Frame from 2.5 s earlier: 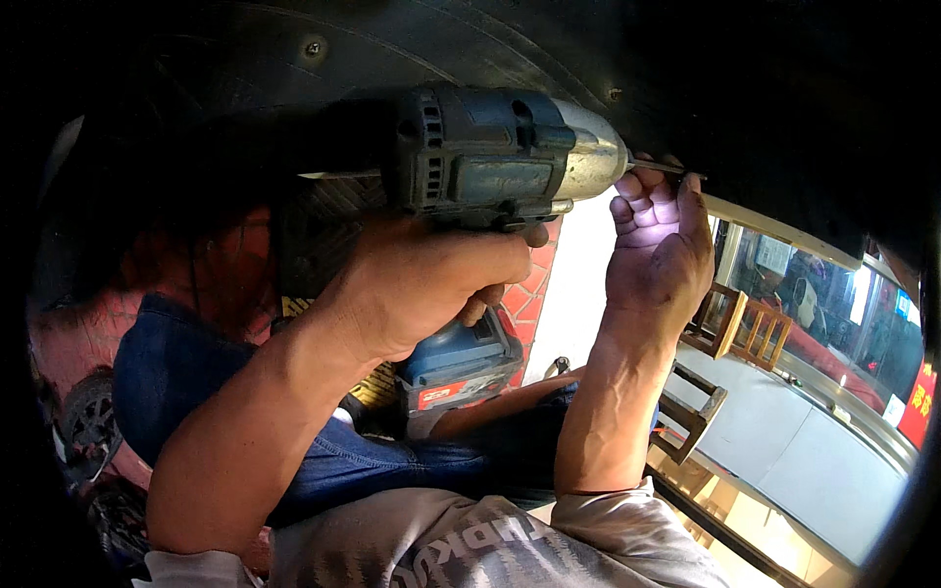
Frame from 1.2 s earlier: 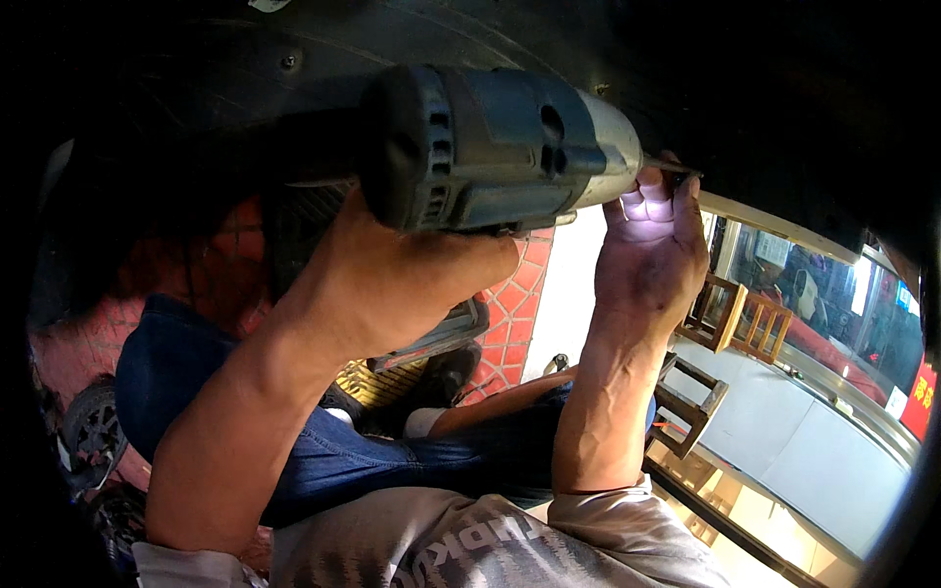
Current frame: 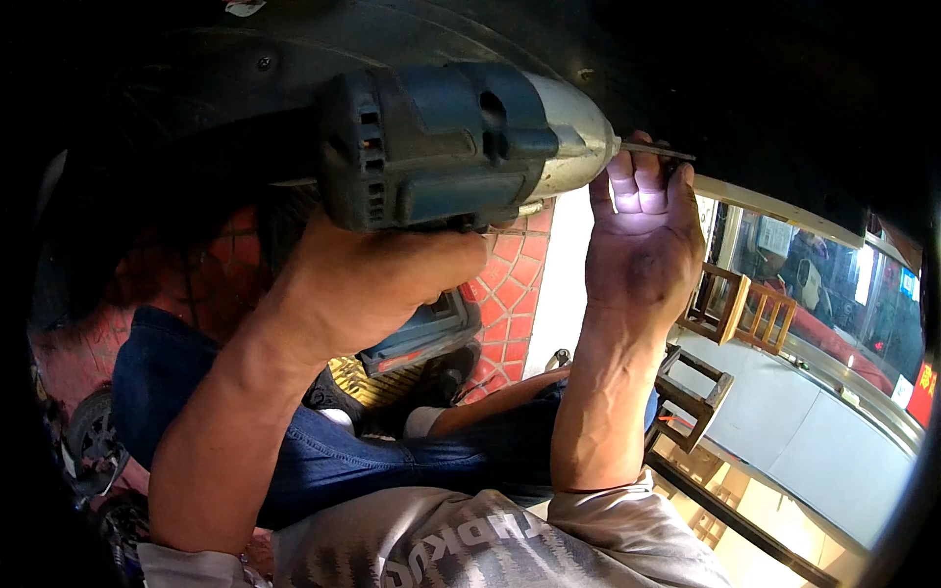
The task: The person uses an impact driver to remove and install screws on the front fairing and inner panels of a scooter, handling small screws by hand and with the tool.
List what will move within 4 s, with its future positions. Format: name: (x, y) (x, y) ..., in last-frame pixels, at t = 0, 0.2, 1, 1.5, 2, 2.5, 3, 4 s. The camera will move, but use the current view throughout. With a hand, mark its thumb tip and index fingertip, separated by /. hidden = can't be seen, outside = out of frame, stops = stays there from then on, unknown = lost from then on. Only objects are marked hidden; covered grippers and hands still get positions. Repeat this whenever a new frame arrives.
blue cordless impact driver: (448, 179) (460, 175) (447, 179) (440, 186) (442, 186) (443, 182) (434, 152) (433, 150)
left hand: (476, 262)/(473, 250) (470, 262)/(471, 253) (473, 246)/(475, 241) (472, 251)/(473, 236) (466, 254)/(471, 242) (463, 252)/(464, 247) (459, 234)/(461, 222) (454, 227)/(472, 187)

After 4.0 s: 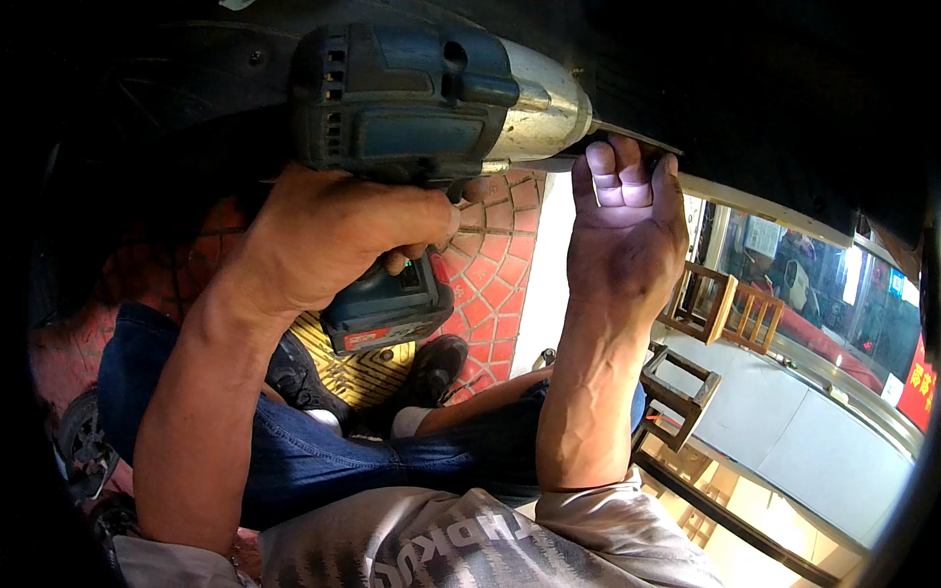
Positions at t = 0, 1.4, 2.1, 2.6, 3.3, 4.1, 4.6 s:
blue cordless impact driver: (419, 147) (404, 122) (376, 133) (376, 120) (312, 118) (231, 196) (415, 233)
left hand: (439, 225)/(459, 185) (437, 187)/(449, 177) (388, 190)/(410, 164) (408, 183)/(412, 190) (372, 179)/(389, 194) (260, 3)/(276, 30) (431, 304)/(451, 193)
right hand: (682, 170)/(658, 146) (683, 186)/(656, 165) (663, 176)/(635, 151) (708, 189)/(707, 181) (691, 159)/(696, 165) (425, 233)/(430, 233) (523, 193)/(495, 171)

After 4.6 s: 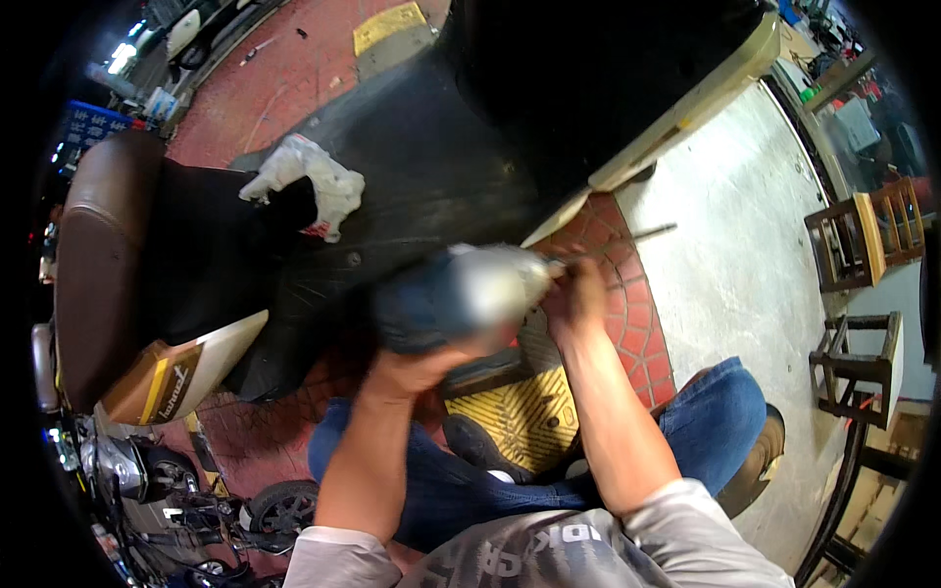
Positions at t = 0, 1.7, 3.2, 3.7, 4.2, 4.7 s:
blue cordless impact driver: (459, 306) (771, 301) hidden hidden hidden hidden
left hand: (486, 341)/(470, 279) (403, 102)/(391, 89) unknown
right hand: (581, 251)/(556, 247) (818, 293)/(806, 273) (353, 68)/(365, 60) (416, 72)/(424, 70) (489, 93)/(495, 95) (452, 88)/(460, 84)

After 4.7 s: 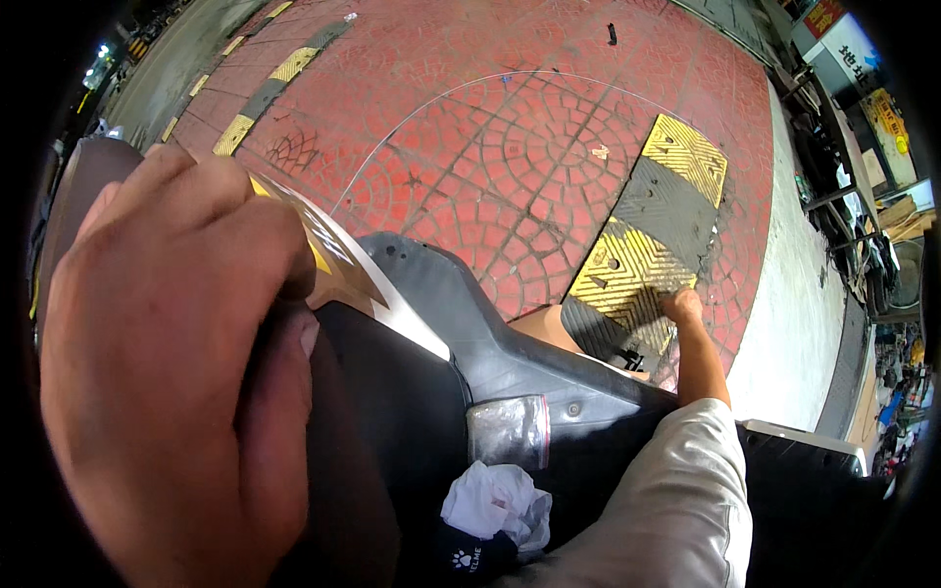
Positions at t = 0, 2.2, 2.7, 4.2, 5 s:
right hand: (666, 300)/(675, 298) outside (595, 570)/(608, 555) (606, 559)/(605, 548) (614, 562)/(620, 552)

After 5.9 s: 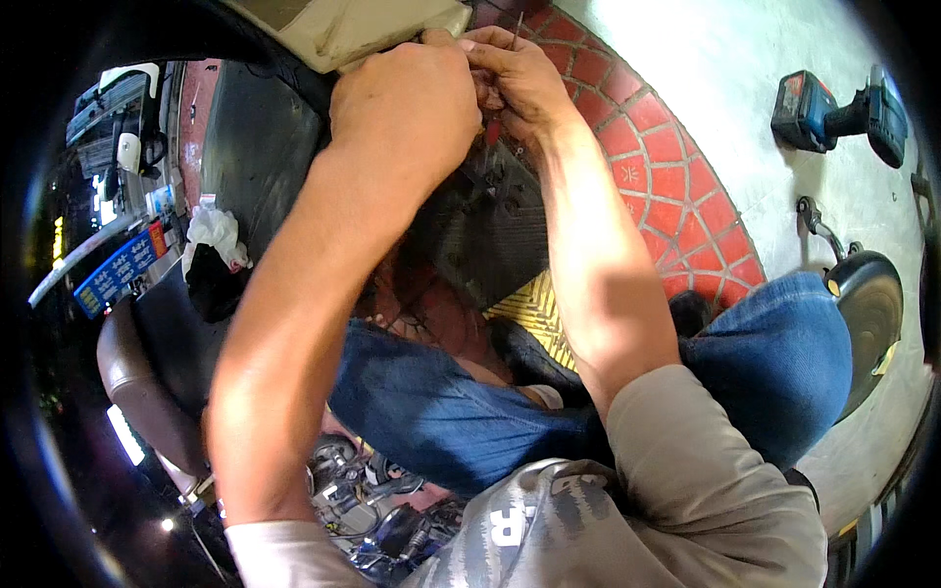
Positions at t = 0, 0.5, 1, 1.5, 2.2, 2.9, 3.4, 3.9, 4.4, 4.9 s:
blue cordless impact driver: (847, 118) (847, 118) (847, 118) (847, 118) (844, 132) (570, 239) (570, 213) (567, 205) (570, 206) (581, 213)
thin metal pick: (519, 26) (481, 33) (532, 84) (568, 126) hidden hidden hidden hidden hidden hidden
left hand: (436, 85)/(428, 59) (431, 54)/(419, 58) (496, 185)/(487, 192) (475, 166)/(463, 178) (642, 84)/(644, 92) (425, 55)/(462, 47) (412, 53)/(446, 45) (411, 56)/(436, 44) (417, 61)/(446, 51) (420, 60)/(449, 45)
right hand: (456, 45)/(457, 54) (429, 45)/(422, 47) (614, 79)/(598, 84) (581, 130)/(590, 143) (840, 89)/(848, 99) (550, 215)/(556, 217) (541, 202)/(548, 200) (543, 196)/(539, 196) (548, 196)/(532, 190) (567, 197)/(545, 193)

